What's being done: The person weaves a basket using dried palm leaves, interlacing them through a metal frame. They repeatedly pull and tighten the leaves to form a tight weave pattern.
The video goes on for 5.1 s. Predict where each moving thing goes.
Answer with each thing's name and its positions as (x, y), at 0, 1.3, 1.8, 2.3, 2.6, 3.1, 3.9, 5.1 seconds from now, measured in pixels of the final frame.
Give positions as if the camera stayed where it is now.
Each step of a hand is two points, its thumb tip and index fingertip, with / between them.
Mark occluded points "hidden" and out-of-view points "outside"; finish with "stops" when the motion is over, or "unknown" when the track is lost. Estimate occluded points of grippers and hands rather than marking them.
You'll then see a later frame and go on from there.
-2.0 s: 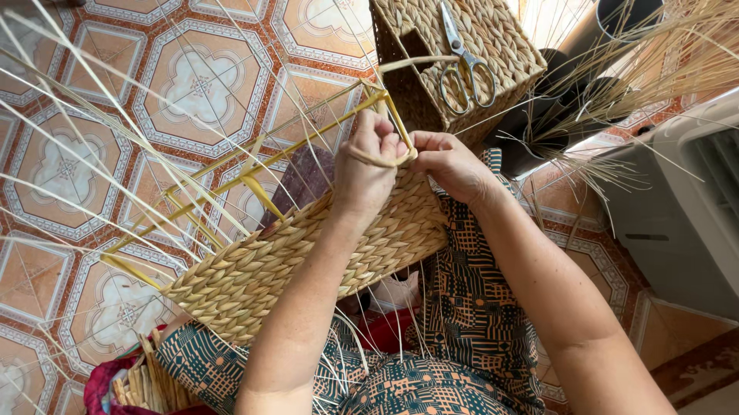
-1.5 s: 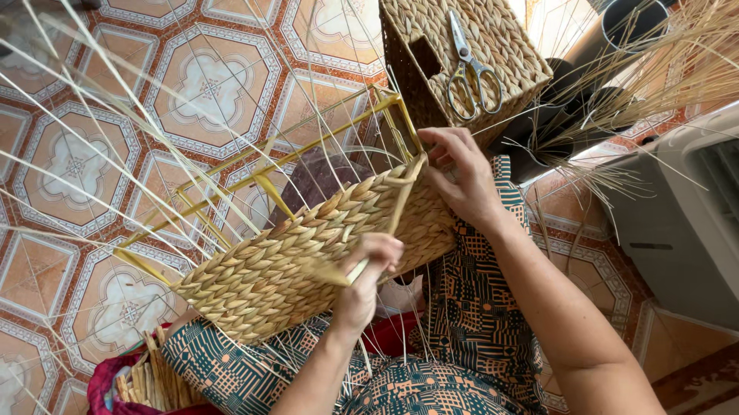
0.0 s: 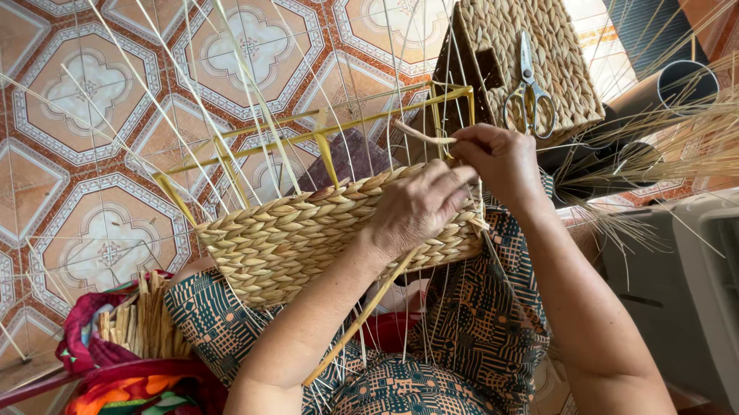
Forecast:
half-woven basket on metal frame: (329, 225) hidden (367, 219) (357, 228) (359, 226) (366, 225) (364, 217) (361, 220)
dried palm leaf strand: (369, 309) (369, 309) (369, 309) (369, 309) (369, 309) (369, 309) (354, 206) (357, 185)
dried palm leaf strand: hidden hidden hidden hidden (303, 210) (301, 217) (293, 229) (407, 211)
left hand: (468, 189)/(467, 168) (129, 301)/(126, 299) (162, 244)/(155, 250) (120, 158)/(115, 149) (467, 159)/(472, 150) (469, 171)/(469, 159) (419, 194)/(437, 168) (410, 173)/(404, 169)

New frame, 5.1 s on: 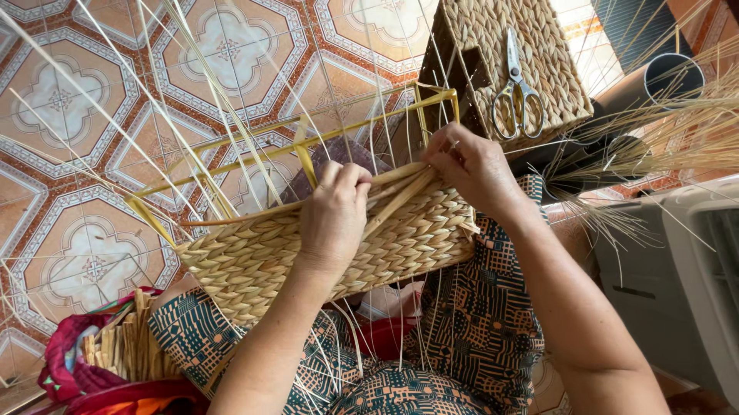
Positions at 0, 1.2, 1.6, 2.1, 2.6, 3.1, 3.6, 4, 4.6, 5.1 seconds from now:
dried palm leaf strand: (294, 207) (280, 254) (285, 290) (276, 242) (271, 248) (257, 263) (260, 242) (262, 223) (265, 197) (349, 218)
dried palm leaf strand: (375, 219) (268, 138) (239, 300) (303, 285) (253, 263) (281, 160) (276, 204) (273, 242) (275, 294) (212, 193)
left hand: (376, 179)/(370, 176) (413, 136)/(421, 151) (374, 212)/(366, 162) (391, 195)/(393, 165) (376, 194)/(383, 176) (393, 169)/(391, 156) (386, 180)/(376, 162) (374, 201)/(360, 176) (391, 210)/(372, 186) (338, 156)/(363, 151)
right hand: (432, 157)/(432, 151) (428, 152)/(431, 143) (407, 161)/(407, 159) (410, 158)/(412, 149) (416, 157)/(414, 148) (404, 160)/(405, 152) (394, 169)/(391, 162) (396, 157)/(396, 148) (381, 173)/(382, 162) (386, 161)/(386, 157)

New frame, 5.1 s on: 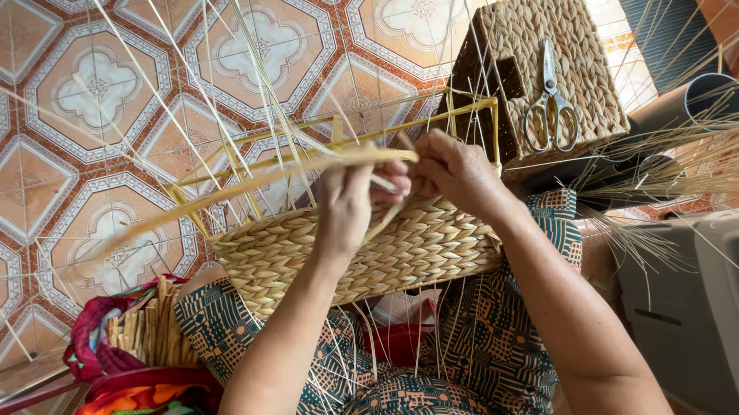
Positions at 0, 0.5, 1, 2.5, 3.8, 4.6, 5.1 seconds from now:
half-woven basket on metal frame: (349, 236) (350, 233) (355, 235) (357, 231) (361, 230) (365, 230) (368, 229)
dried palm leaf strand: (387, 217) hidden hidden hidden (242, 200) stops
dried palm leaf strand: (248, 184) (391, 206) (370, 191) (257, 219) (344, 221) (345, 124) (353, 211)
left hand: (376, 155)/(399, 152) (382, 187)/(379, 176) (366, 197)/(367, 182) (375, 189)/(362, 183) (340, 218)/(328, 206) (353, 182)/(349, 180) (341, 172)/(336, 175)
right hand: (418, 163)/(419, 160) (411, 171)/(414, 165) (402, 185)/(396, 170) (381, 187)/(380, 176) (379, 176)/(383, 169) (380, 173)/(383, 159) (373, 177)/(375, 177)

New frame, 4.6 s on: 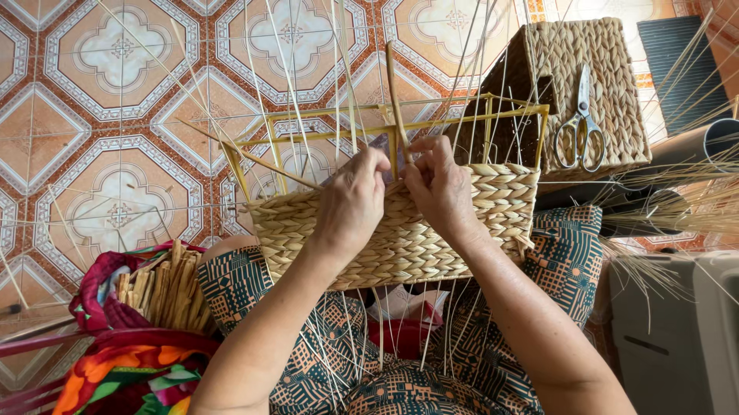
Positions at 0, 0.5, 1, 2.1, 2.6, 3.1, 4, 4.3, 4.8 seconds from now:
half-woven basket on metal frame: (390, 219) (390, 219) (391, 220) (421, 218) (411, 223) (409, 222) (411, 227) (394, 236) (394, 236)
dried palm leaf strand: (396, 110) (386, 197) (324, 257) stops
dried palm leaf strand: hidden hidden hidden hidden hidden hidden (175, 256) (149, 254) (31, 259)
left hand: (386, 170)/(383, 167) (371, 160)/(368, 161) (251, 215)/(242, 198) (306, 234)/(277, 203) (312, 250)/(284, 217) (305, 254)/(294, 229) (181, 257)/(164, 251) (125, 251)/(127, 252) (28, 254)/(0, 242)
right hand: (411, 166)/(417, 152) (403, 170)/(403, 170) (552, 174)/(558, 160) (567, 172)/(578, 154) (577, 181)/(571, 170) (574, 180)/(572, 167) (534, 195)/(545, 171) (561, 197)/(581, 173) (444, 199)/(438, 186)

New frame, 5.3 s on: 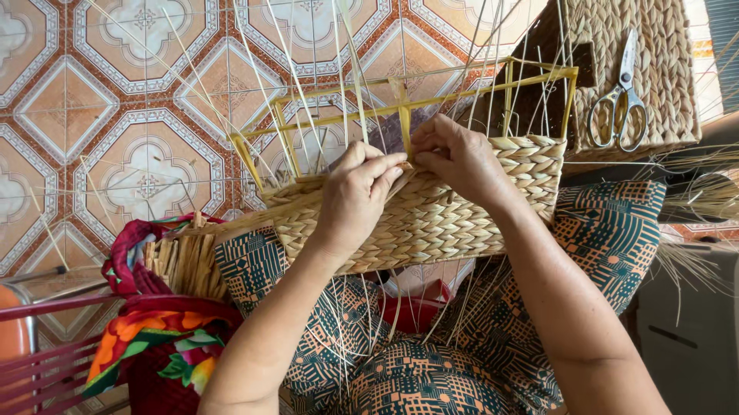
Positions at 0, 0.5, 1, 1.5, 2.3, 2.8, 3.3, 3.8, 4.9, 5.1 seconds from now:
dried palm leaf strand: (283, 211) (280, 248) (268, 223) (229, 241) (276, 266) (272, 271) (221, 190) (215, 141) (242, 215) (244, 216)
left hand: (400, 171)/(402, 157) (394, 155)/(386, 152) (402, 159)/(391, 150) (359, 182)/(357, 177) (411, 162)/(411, 155) (374, 182)/(371, 149) (364, 171)/(354, 153) (368, 119)/(377, 127) (337, 166)/(310, 139) (348, 173)/(321, 166)
right hand: (418, 159)/(420, 140) (414, 156)/(414, 138) (419, 149)/(415, 134) (405, 155)/(399, 134) (407, 133)/(405, 134) (397, 136)/(401, 131) (378, 156)/(378, 144) (395, 131)/(395, 128) (378, 146)/(377, 138) (375, 138)/(381, 131)

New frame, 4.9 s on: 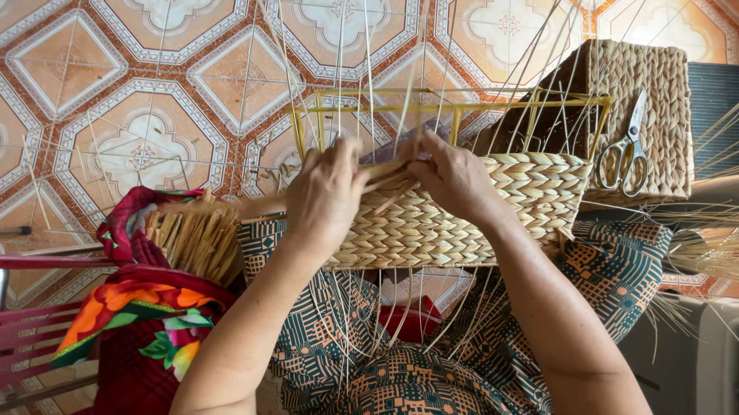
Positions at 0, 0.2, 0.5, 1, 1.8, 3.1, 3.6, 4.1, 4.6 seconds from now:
dried palm leaf strand: (271, 203) (271, 204) (292, 200) (277, 210) (377, 186) (359, 82) (349, 179) (263, 195) (269, 204)
left hand: (371, 170)/(353, 140) (379, 179)/(355, 168) (405, 184)/(388, 165) (394, 166)/(385, 164) (367, 166)/(355, 158) (383, 121)/(387, 136) (345, 175)/(327, 165) (361, 164)/(360, 156) (382, 147)/(378, 145)
right hand: (413, 157)/(413, 150) (411, 149)/(418, 144) (424, 146)/(427, 135) (402, 154)/(409, 148) (403, 155)/(401, 148) (399, 147)/(396, 145) (384, 151)/(387, 145) (375, 175)/(376, 160) (390, 152)/(393, 144)

